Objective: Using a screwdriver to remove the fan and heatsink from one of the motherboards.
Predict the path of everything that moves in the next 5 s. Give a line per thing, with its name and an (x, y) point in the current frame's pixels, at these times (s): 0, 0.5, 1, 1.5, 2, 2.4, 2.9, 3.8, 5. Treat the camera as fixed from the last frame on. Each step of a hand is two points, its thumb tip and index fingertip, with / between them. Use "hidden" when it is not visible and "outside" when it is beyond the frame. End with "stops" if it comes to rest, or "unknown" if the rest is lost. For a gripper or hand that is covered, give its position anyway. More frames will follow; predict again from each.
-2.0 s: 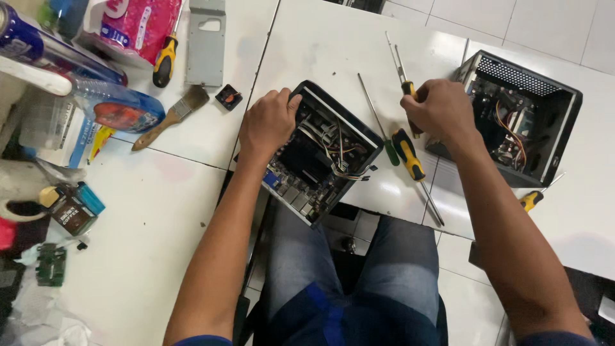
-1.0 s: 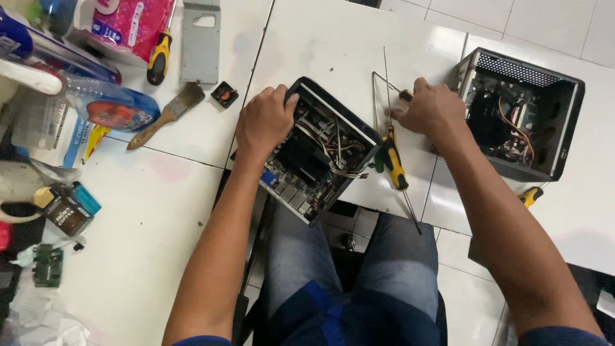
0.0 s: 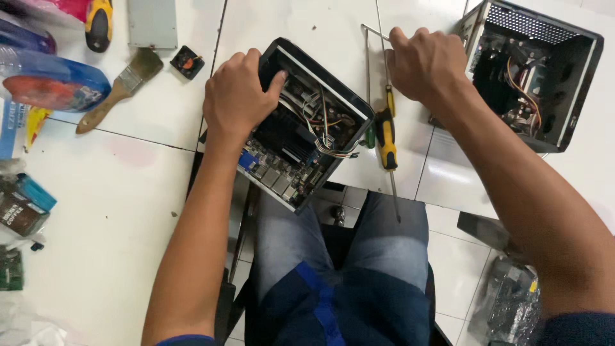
large yellow and black screwdriver: (388, 152) (388, 152) (380, 155) (419, 146) (402, 129) (189, 71) (156, 56) (154, 41) (156, 53)
medium yellow and black screwdriver: (388, 40) (393, 55) (407, 73) stops
left hand: (283, 73)/(257, 68) (285, 78)/(257, 68) (286, 78)/(258, 68) (286, 77)/(258, 67) (265, 62)/(261, 74) (272, 76)/(269, 66) (270, 84)/(266, 61) (266, 85)/(267, 79) (276, 82)/(268, 73)
right hand: (389, 46)/(405, 45) (389, 58)/(406, 51) (379, 139)/(395, 124) (409, 126)/(417, 107) (418, 107)/(425, 91) (297, 58)/(313, 40) (290, 40)/(308, 29) (265, 20)/outside outside/(323, 5)

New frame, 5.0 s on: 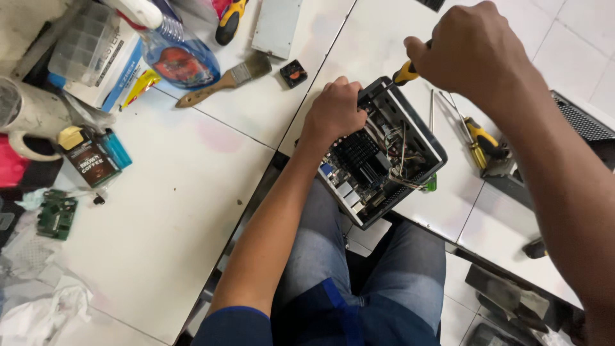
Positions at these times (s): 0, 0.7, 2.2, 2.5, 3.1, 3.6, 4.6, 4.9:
open mini PC case with pale wires: (377, 153) (374, 154) (374, 159) (375, 159) (374, 159) (371, 156) (380, 131) (379, 134)
large yellow and black screwdriver: (407, 71) (413, 73) (416, 80) (417, 83) (414, 88) (474, 145) (471, 214) (470, 212)
left hand: (359, 110)/(353, 100) (356, 108)/(357, 97) (347, 108)/(359, 105) (353, 105)/(360, 107) (352, 101)/(358, 111) (357, 112)/(361, 98) (374, 184)/(386, 164) (364, 184)/(381, 173)
right hand: (411, 43)/(448, 63) (415, 60)/(439, 71) (407, 81)/(439, 85) (412, 86)/(432, 86) (412, 82)/(438, 91) (459, 155)/(475, 134) (465, 225)/(484, 213) (463, 224)/(481, 213)

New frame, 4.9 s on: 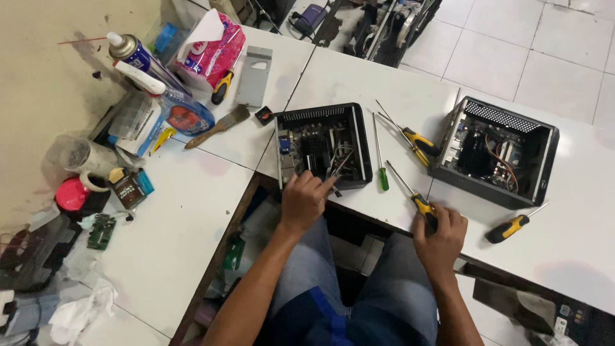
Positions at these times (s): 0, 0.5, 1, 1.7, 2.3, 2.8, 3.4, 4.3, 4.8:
open mini PC case with pale wires: (323, 146) (321, 132) (303, 82) (273, 67) (273, 80) stops
open mini PC case with red and yellow wires: (495, 152) (495, 152) (495, 152) (495, 152) (495, 152) (492, 150) (436, 123) (339, 164) (362, 169)
large yellow and black screwdriver: (423, 206) (423, 207) (423, 205) (424, 207) (483, 230) (536, 250) (496, 219) (413, 125) (493, 139)
thin screwdriver with translucent yellow handle: (416, 151) (416, 151) (416, 151) (416, 151) (416, 151) (416, 151) hidden hidden (492, 172)
thin green-handled screwdriver: (382, 171) (382, 171) (382, 171) (382, 171) (382, 171) (382, 171) (394, 173) (409, 176) (455, 176)
left hand: (323, 189)/(336, 178) (332, 167)/(335, 159) (305, 116)/(316, 110) (284, 110)/(286, 89) (489, 182)/(487, 173) (445, 169)/(458, 178) (405, 171)/(395, 169) (320, 204)/(322, 206) (334, 205)/(344, 205)
right hand: (420, 217)/(431, 205) (422, 215)/(432, 204) (422, 214)/(432, 204) (421, 216)/(431, 203) (478, 237)/(489, 225) (530, 260)/(533, 252) (489, 225)/(496, 220) (412, 147)/(422, 132) (481, 150)/(500, 148)

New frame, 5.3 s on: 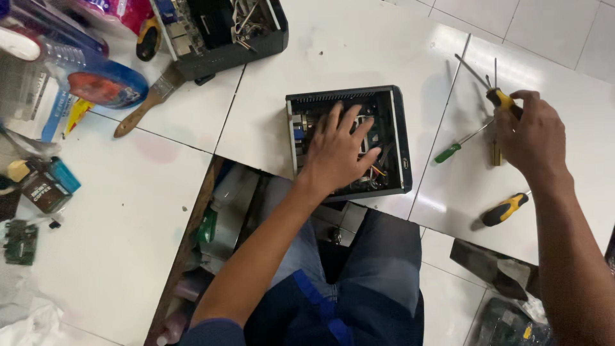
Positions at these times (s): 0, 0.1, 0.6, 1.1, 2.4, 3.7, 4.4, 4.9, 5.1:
large yellow and black screwdriver: (502, 101) (498, 99) (435, 103) (415, 104) (406, 82) (395, 90) (395, 82) (394, 80) (404, 87)
left hand: (377, 151)/(370, 121) (375, 150)/(369, 126) (370, 151)/(368, 130) stops
right hand: (503, 111)/(516, 98) (495, 102)/(505, 99) (432, 104)/(438, 95) (411, 105)/(418, 99) (395, 84)/(431, 85) (393, 89)/(400, 86) (395, 84)/(395, 77) (400, 50)/(394, 55) (398, 65)/(411, 71)

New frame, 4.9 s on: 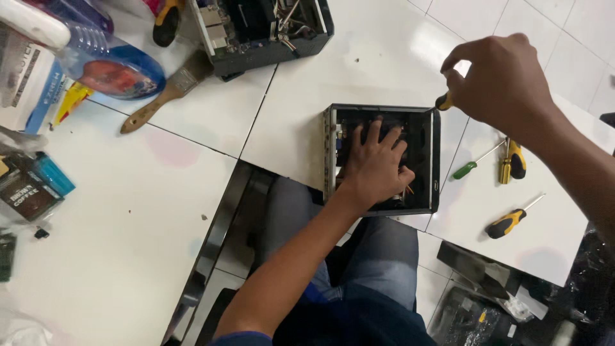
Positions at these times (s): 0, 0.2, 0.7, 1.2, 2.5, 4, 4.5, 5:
large yellow and black screwdriver: (445, 101) (451, 109) (468, 112) (466, 121) (476, 113) (493, 142) (462, 148) (470, 148)
left hand: (405, 170)/(401, 148) (406, 170)/(402, 147) (406, 170)/(401, 148) (406, 171)/(404, 147) (408, 171)/(406, 149) (410, 173)/(409, 150) (406, 176)/(410, 150) (411, 172)/(414, 147)
right hand: (457, 73)/(448, 76) (451, 87)/(461, 94) (463, 123)/(470, 106) (464, 127)/(475, 117) (473, 110)/(483, 119) (484, 160)/(492, 137) (441, 176)/(454, 145) (504, 169)/(518, 157)

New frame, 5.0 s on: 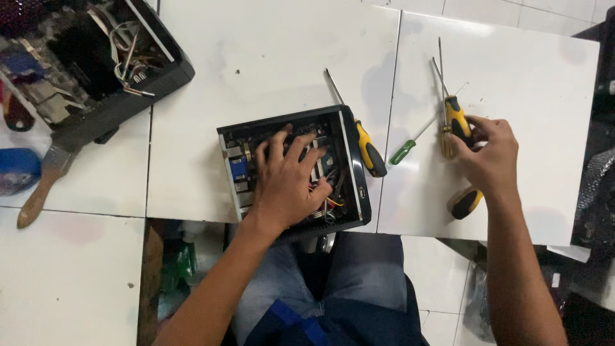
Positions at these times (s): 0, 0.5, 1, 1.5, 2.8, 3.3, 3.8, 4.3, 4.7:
medium yellow and black screwdriver: (455, 115) (448, 136) (434, 187) (444, 155) (436, 143) (446, 148) (447, 147) (439, 145) (434, 150)
thin screwdriver with translucent yellow handle: (447, 135) (434, 134) (409, 208) (419, 130) (422, 137) (438, 151) (440, 156) (425, 169) (418, 171)
thin green-handled screwdriver: (408, 145) (408, 145) (408, 145) (408, 145) (441, 130) (391, 148) (374, 159) (428, 147) (465, 140)
left hand: (323, 182)/(323, 151) (323, 179)/(322, 154) (430, 215)/(414, 172) (424, 161)/(433, 131) (417, 165)/(417, 121) (382, 157)/(378, 107) (374, 168)/(383, 145) (406, 187)/(410, 170) (422, 151)/(416, 156)
right hand: (450, 137)/(465, 117) (444, 145)/(462, 142) (423, 200)/(437, 188) (439, 166)/(456, 161) (431, 163)/(441, 131) (442, 167)/(453, 137) (441, 164)/(447, 141) (425, 159)/(435, 139) (423, 164)/(428, 141)

